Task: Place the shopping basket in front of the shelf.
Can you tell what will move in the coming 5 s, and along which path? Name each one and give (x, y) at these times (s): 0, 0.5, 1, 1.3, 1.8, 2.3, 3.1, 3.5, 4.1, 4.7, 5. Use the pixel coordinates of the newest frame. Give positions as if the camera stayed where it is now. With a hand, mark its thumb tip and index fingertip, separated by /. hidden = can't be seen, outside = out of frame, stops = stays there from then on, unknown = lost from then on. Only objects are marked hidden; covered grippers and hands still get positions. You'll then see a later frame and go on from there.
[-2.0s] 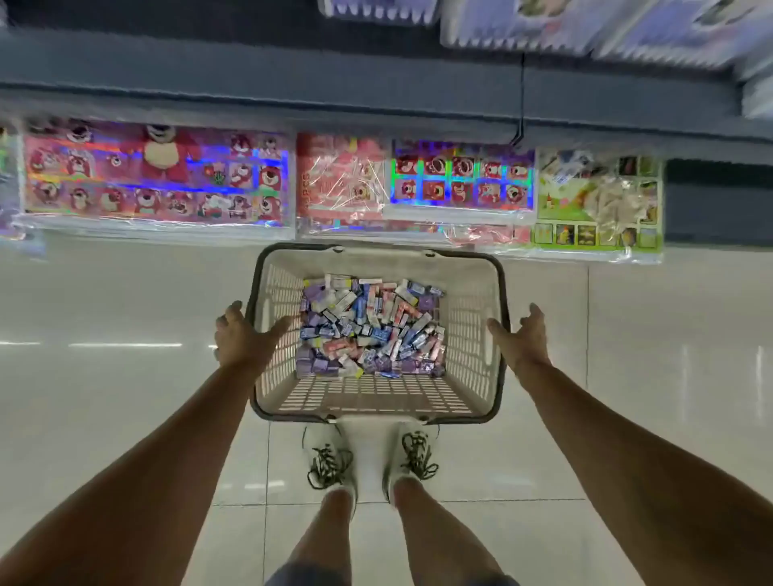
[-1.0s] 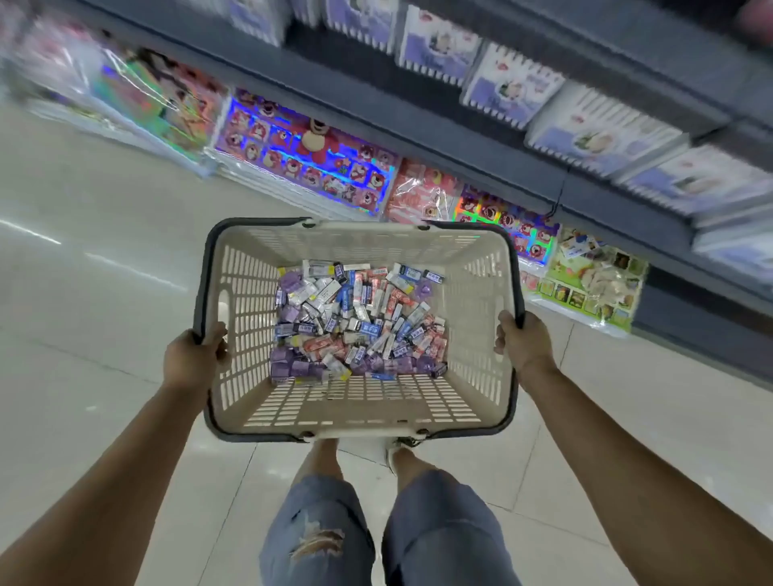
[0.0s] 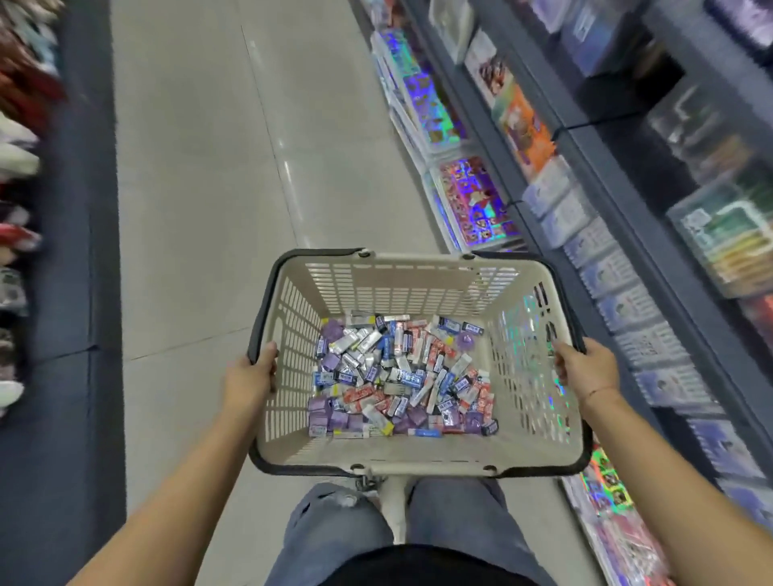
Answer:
beige shopping basket: (417, 362) (349, 151) outside outside outside outside outside outside outside outside outside
left hand: (271, 342)/(278, 361) (231, 147)/(240, 164) (186, 2)/(195, 21) outside outside outside outside outside outside outside outside
right hand: (556, 346)/(559, 355) (455, 147)/(454, 147) outside outside outside outside outside outside outside outside outside

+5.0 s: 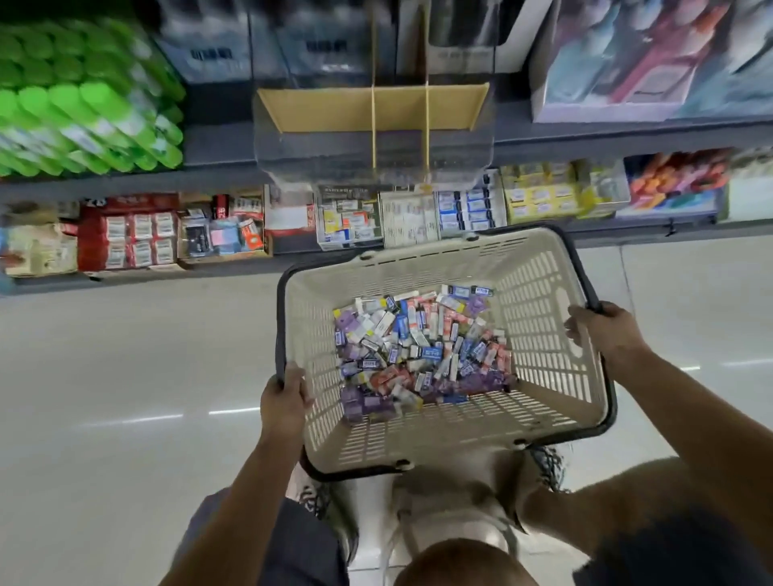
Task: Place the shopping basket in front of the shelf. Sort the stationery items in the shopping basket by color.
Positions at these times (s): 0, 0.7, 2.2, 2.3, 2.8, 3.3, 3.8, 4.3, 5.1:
left hand: (296, 363)/(305, 390) (288, 328)/(313, 349) (387, 318)/(348, 294) (384, 316)/(346, 295) (380, 296)/(364, 290) (378, 301)/(366, 301) (398, 311)/(392, 314) (465, 336)/(462, 333) (389, 346)/(361, 350)
right hand: (570, 312)/(570, 316) (541, 294)/(549, 298) (401, 324)/(400, 286) (397, 324)/(395, 287) (403, 337)/(399, 293) (409, 331)/(406, 301) (427, 332)/(417, 312) (485, 358)/(482, 350) (410, 369)/(394, 346)

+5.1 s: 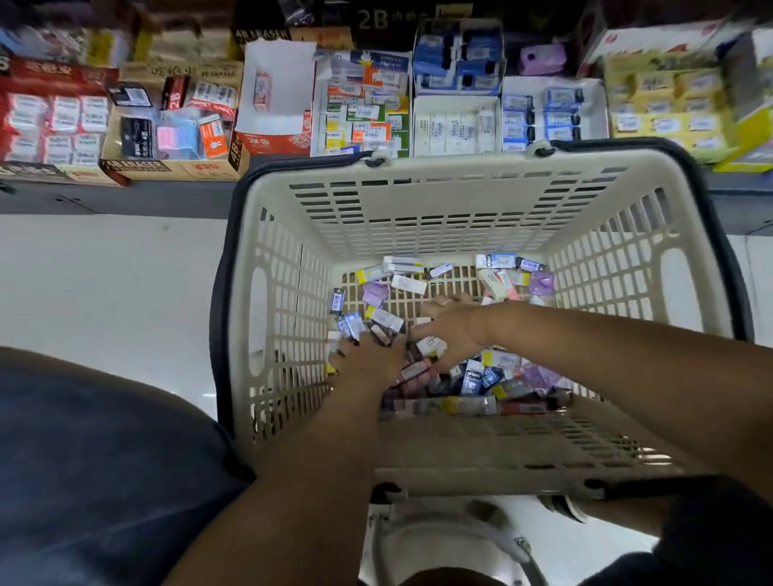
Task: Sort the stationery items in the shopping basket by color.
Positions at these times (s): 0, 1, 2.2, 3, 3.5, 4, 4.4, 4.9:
blue eraser with black band: hidden hidden hidden hidden hidden (403, 368) (394, 345) (385, 343)
left hand: (400, 334)/(359, 335) (476, 337)/(481, 343) (452, 311)/(463, 297) (414, 364)/(407, 337) (392, 360)/(387, 352) (396, 368)/(383, 355) (388, 351)/(378, 358) (374, 337)/(376, 351)
right hand: (428, 372)/(408, 335) (537, 340)/(542, 331) (478, 296)/(485, 279) (467, 344)/(465, 320) (352, 301)/(358, 284) (408, 330)/(402, 335) (411, 356)/(399, 348) (425, 350)/(421, 347)

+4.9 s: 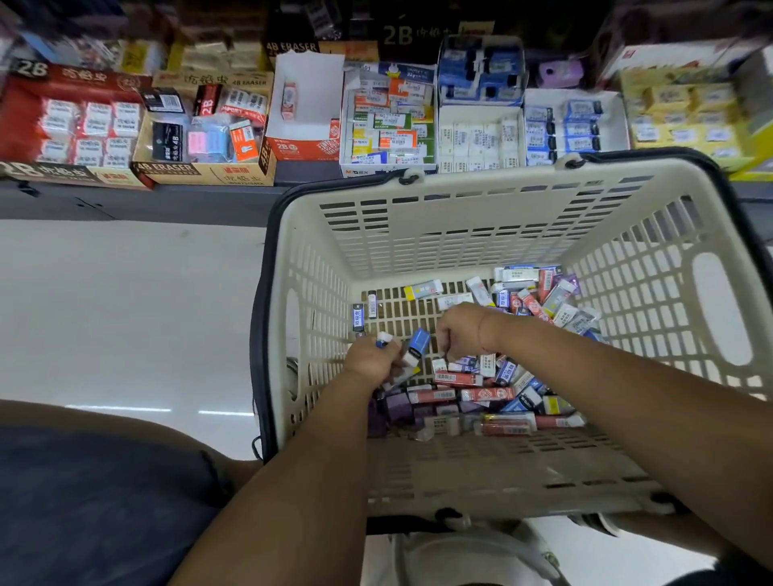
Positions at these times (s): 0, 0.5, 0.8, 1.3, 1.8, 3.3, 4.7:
small dark blue eraser: (359, 317) (361, 308) (363, 303) (365, 291) (365, 290) (361, 289) (357, 301)
small dark blue eraser: (372, 304) (372, 304) (372, 304) (374, 289) (377, 289) (369, 295) (369, 295)
small dark blue eraser: hidden (382, 305) (384, 291) (387, 292) (392, 291) (384, 292) (379, 293)
left hand: (396, 341)/(398, 356) (376, 320)/(359, 315) (377, 332)/(368, 305) (373, 306)/(367, 289) (386, 299)/(378, 287) (387, 298)/(365, 286) (508, 375)/(501, 373)
right hand: (447, 356)/(442, 352) (387, 301)/(386, 296) (378, 308)/(379, 281) (377, 297)/(376, 286) (398, 295)/(395, 287) (392, 292)/(386, 283) (562, 385)/(548, 357)

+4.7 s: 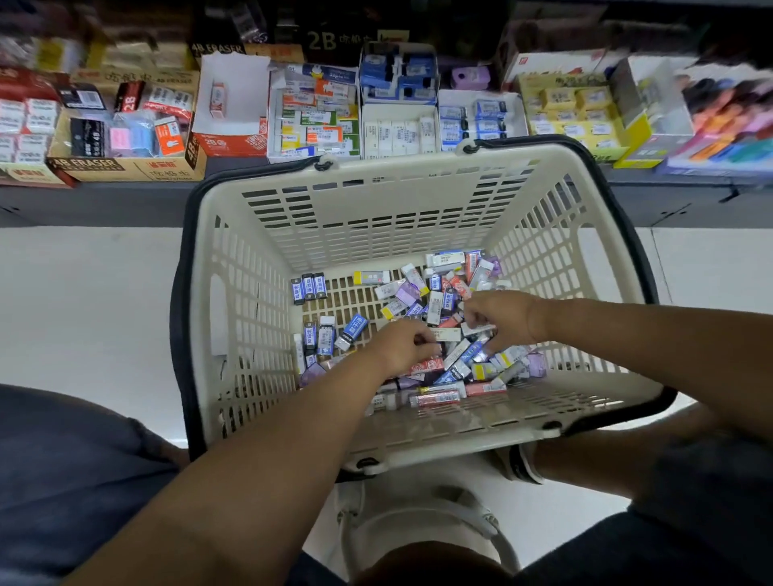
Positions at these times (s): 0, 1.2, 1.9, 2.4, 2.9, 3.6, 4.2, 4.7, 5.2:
small dark blue eraser: hidden (355, 289) (336, 285) (345, 284) stops
white eraser with yellow end: (371, 278) (371, 278) (371, 278) (371, 278) (371, 278) (369, 277) (355, 288) stops
white eraser with yellow end: hidden hidden hidden hidden hidden hidden (393, 319) (391, 312) (377, 277)
left hand: (439, 349)/(434, 348) (329, 302)/(329, 298) (320, 289)/(318, 277) (332, 285)/(343, 303) (329, 291)/(329, 286) (339, 303)/(335, 276) (343, 301)/(337, 275) (358, 310)/(355, 281) (362, 311)/(354, 281)
right hand: (488, 354)/(474, 330) (359, 299)/(363, 294) (337, 282)/(335, 282) (339, 290)/(348, 290) (341, 287)/(348, 294) (373, 280)/(383, 272) (386, 312)/(385, 285) (394, 315)/(394, 295) (374, 283)/(391, 275)

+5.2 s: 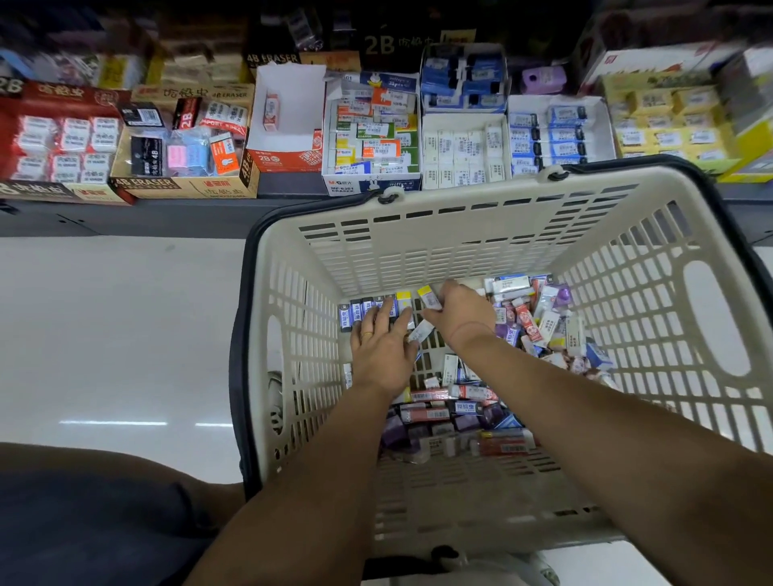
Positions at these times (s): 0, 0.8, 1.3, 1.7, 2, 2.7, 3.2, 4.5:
white eraser with yellow end: (430, 300) (419, 313) stops
white eraser: (420, 332) (436, 354) (433, 362) (428, 361) (344, 351) (348, 357) (350, 351) (346, 349)
left hand: (413, 336)/(405, 302) (438, 359)/(416, 345) (404, 280)/(393, 260) (273, 264)/(245, 222) (258, 257)/(242, 220) (259, 254)/(248, 224) stops
right hand: (426, 306)/(444, 297) (440, 361)/(438, 339) (437, 366)/(430, 343) (429, 360)/(433, 349) (350, 357)/(353, 353) (350, 342)/(358, 359) (358, 347)/(364, 342) (343, 404)/(342, 375)

